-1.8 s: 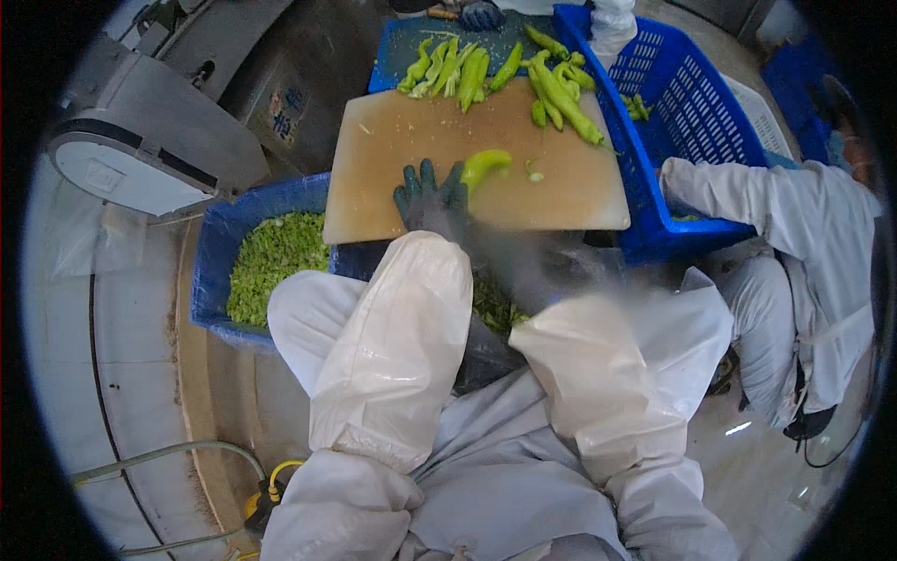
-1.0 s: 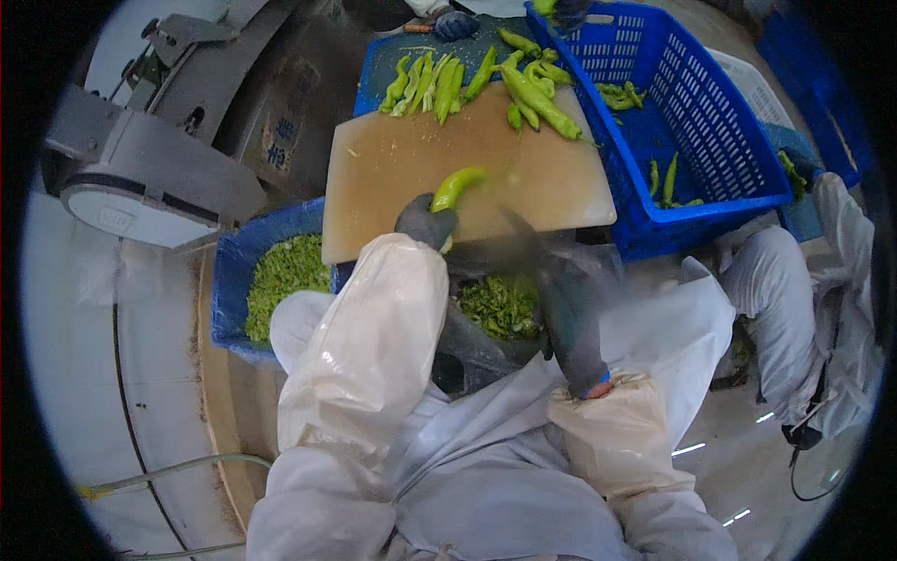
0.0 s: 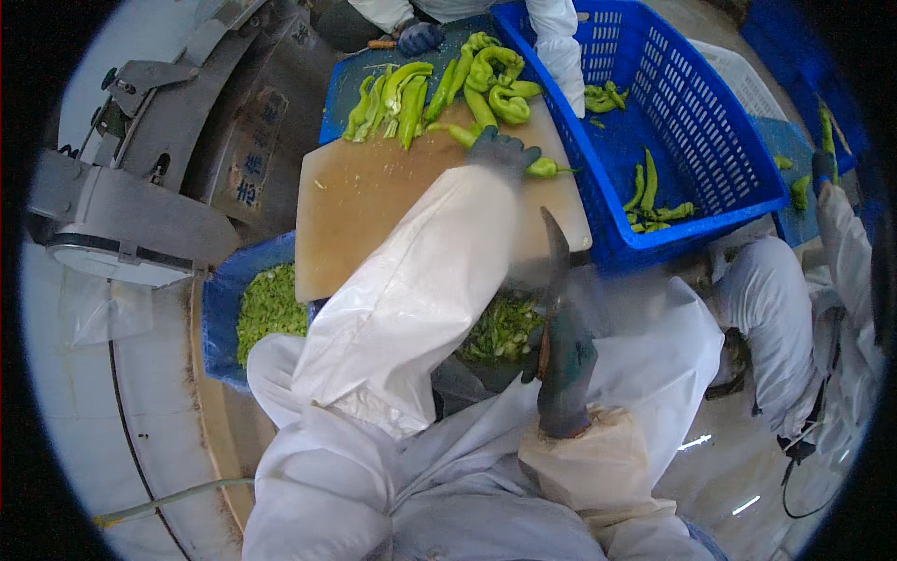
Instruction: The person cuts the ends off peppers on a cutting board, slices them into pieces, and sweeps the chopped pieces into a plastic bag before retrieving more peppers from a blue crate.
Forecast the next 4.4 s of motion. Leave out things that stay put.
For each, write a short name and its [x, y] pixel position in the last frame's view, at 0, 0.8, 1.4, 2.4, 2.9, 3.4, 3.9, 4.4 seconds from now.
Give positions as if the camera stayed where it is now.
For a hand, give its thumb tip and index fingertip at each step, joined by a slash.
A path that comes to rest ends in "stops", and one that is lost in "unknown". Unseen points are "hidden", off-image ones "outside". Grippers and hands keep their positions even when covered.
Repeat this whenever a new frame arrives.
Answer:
curved knife: [555, 273] [472, 272] hidden hidden hidden hidden [436, 223] [387, 207]
long green pepper: [500, 149] [382, 252] [386, 248] [359, 256] [361, 255] [388, 232] [388, 228] [367, 224]
left hand: [519, 169]/[534, 157] [419, 252]/[425, 227] [417, 249]/[424, 225] [347, 219]/[349, 224] [353, 217]/[355, 222] [388, 207]/[372, 206] [406, 216]/[384, 205] [399, 225]/[383, 213]
right hand: [557, 322]/[548, 312] [488, 302]/[493, 278] [488, 322]/[495, 290] [449, 319]/[461, 289] [479, 321]/[478, 287] [490, 330]/[497, 304] [450, 261]/[459, 233] [390, 223]/[400, 204]

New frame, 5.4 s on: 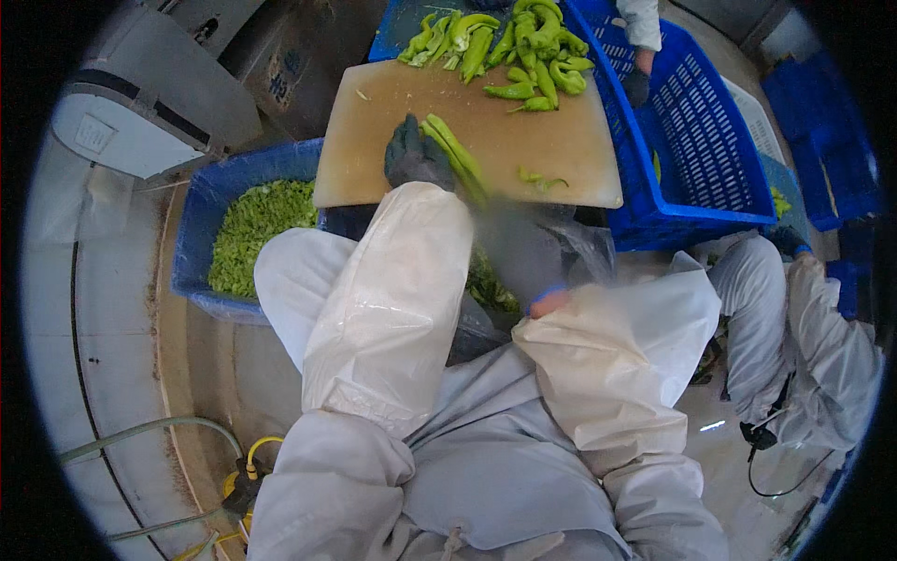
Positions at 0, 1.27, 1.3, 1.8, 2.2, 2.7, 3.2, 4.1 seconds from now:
curved knife: hidden [546, 230] [546, 222] [556, 220] [563, 218] [546, 212] [557, 219] [539, 218]
long green pepper: [454, 157] [443, 120] [442, 113] [422, 15] [420, 39] stops
small green pepper: [512, 91] [512, 91] [512, 91] [512, 91] [504, 95] hidden hidden [461, 157]
left hand: [433, 139]/[414, 119] [470, 136]/[432, 108] [461, 134]/[427, 105] [441, 36]/[416, 5] [504, 111]/[508, 103] [471, 93]/[475, 81] [469, 118]/[474, 102] [454, 156]/[448, 141]
right hand: [496, 234]/[502, 201] [556, 263]/[572, 234] [551, 260]/[567, 231] [557, 260]/[574, 235] [564, 257]/[577, 237] [548, 256]/[558, 236] [557, 257]/[568, 237] [545, 257]/[556, 240]

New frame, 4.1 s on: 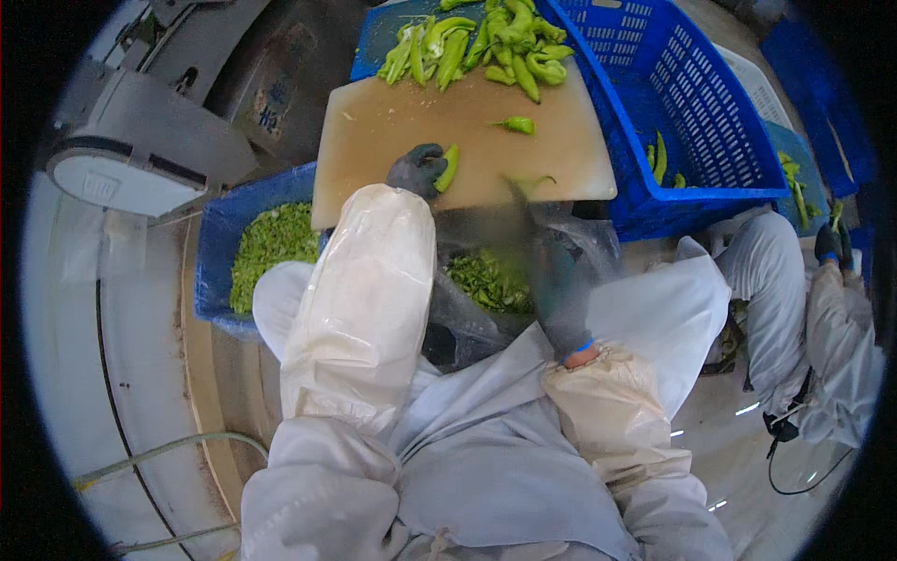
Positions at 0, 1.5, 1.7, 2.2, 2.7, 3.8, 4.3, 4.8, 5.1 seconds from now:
curved knife: [527, 222] [464, 192] [475, 187] [487, 216] [463, 178] hidden [531, 225] [536, 218] [556, 212]
small green pepper: [447, 168] [445, 164] [445, 164] [436, 162] [453, 168] [452, 160] [458, 167] [392, 80] [426, 70]
left hand: [444, 166]/[438, 152] [442, 173]/[436, 164] [443, 172]/[438, 163] [432, 178]/[433, 169] [445, 178]/[440, 176] [444, 173]/[433, 176] [468, 180]/[448, 165] [400, 72]/[407, 66] [509, 115]/[511, 85]
right hand: [535, 261]/[547, 241] [485, 235]/[483, 196] [501, 227]/[494, 190] [505, 261]/[514, 229] [473, 210]/[479, 180] [514, 272]/[522, 240] [535, 264]/[552, 237] [534, 259]/[548, 235] [553, 254]/[563, 237]

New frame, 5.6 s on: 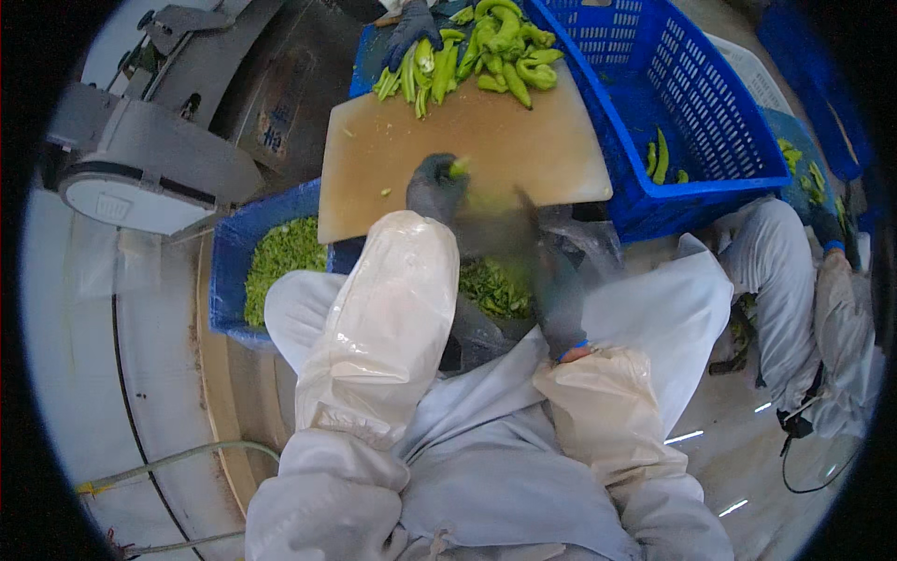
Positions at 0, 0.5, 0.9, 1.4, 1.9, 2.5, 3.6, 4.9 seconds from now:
curved knife: [534, 231] [531, 233] [533, 232] [509, 212] hidden hidden hidden [554, 230]
short stubby green pepper: [457, 168] [493, 162] [481, 176] [482, 177] [482, 177] [477, 188] [481, 185] [442, 54]
left hand: [466, 177]/[454, 162] [470, 173]/[481, 134] [477, 189]/[483, 167] [477, 191]/[476, 172] [480, 187]/[476, 169] [462, 203]/[460, 188] [476, 178]/[471, 178] [466, 61]/[435, 44]
right hand: [537, 263]/[546, 247] [531, 269]/[545, 251] [535, 268]/[548, 251] [519, 249]/[531, 224] [524, 269]/[532, 242] [501, 251]/[509, 229] [515, 283]/[524, 252] [551, 269]/[546, 269]

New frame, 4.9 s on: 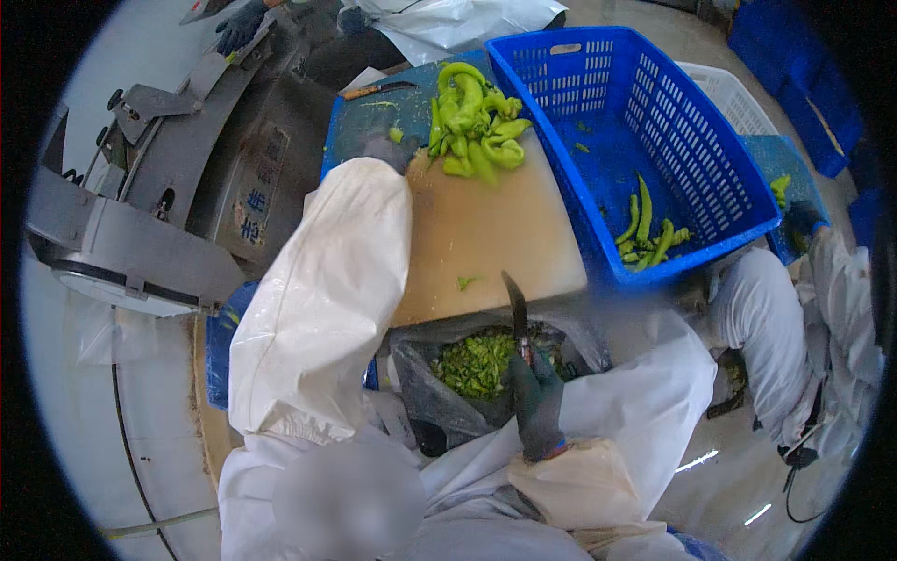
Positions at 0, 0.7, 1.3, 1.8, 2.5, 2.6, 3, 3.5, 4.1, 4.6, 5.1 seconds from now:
curved knife: [520, 323] [524, 322] [507, 313] [493, 305] [511, 335] [512, 337] [493, 332] [462, 284] [474, 324] [493, 289] [464, 266]
large wrinkled green pepper: [439, 118] [431, 122] [420, 280] [422, 287] [401, 284] [402, 286] [407, 275] [417, 269] [410, 255] stops
left hand: [420, 142]/[387, 124] [416, 172]/[417, 161] [440, 294]/[437, 259] [437, 293]/[448, 269] [424, 297]/[428, 268] [417, 290]/[403, 256] [409, 282]/[408, 250] [425, 277]/[423, 248] [400, 247]/[388, 227] [418, 277]/[403, 249] [419, 269]/[409, 244]
right hand: [520, 364]/[515, 362] [522, 360]/[516, 360] [501, 370]/[510, 349] [499, 336]/[511, 314] [518, 383]/[531, 357] [516, 378]/[529, 353] [501, 371]/[513, 346] [467, 322]/[479, 299] [480, 368]/[489, 341] [485, 324]/[503, 298] [461, 274]/[462, 259]

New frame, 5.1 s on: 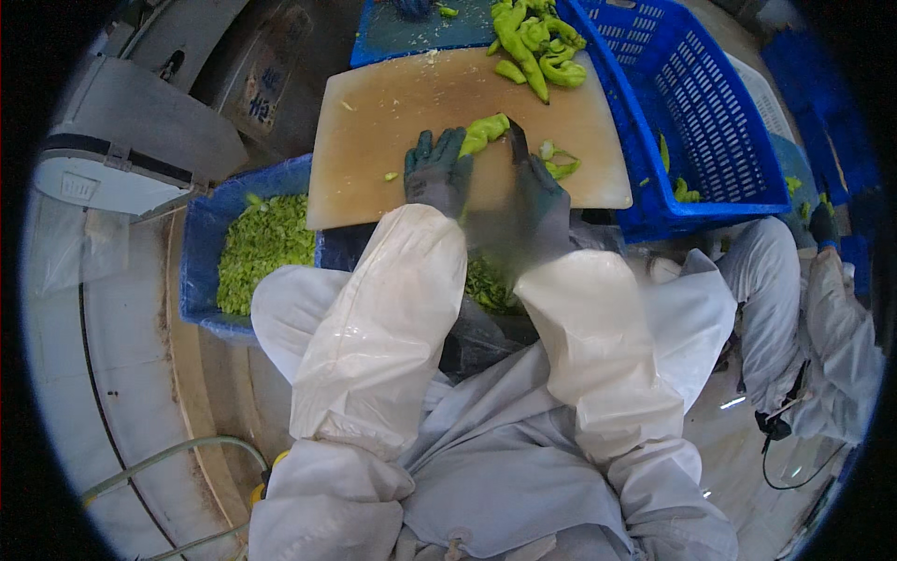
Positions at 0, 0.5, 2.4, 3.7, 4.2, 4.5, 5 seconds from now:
curved knife: [523, 161] [496, 149] [552, 244] [555, 226] [552, 213] [537, 205] [522, 185]
large wrinkled green pepper: [467, 143] [480, 137] [474, 165] [412, 30] stops
bumpy green pepper: hidden hidden hidden [467, 27] [459, 169] stops
left hand: [468, 159]/[461, 132] [467, 157]/[460, 129] [466, 192]/[443, 151] [469, 49]/[467, 34] [453, 174]/[453, 136] [471, 178]/[476, 146] [469, 177]/[479, 147]
right hand: [521, 168]/[519, 156] [488, 170]/[491, 152] [557, 280]/[555, 265] [562, 274]/[554, 259] [560, 261]/[564, 243] [541, 246]/[551, 223] [527, 216]/[531, 199]

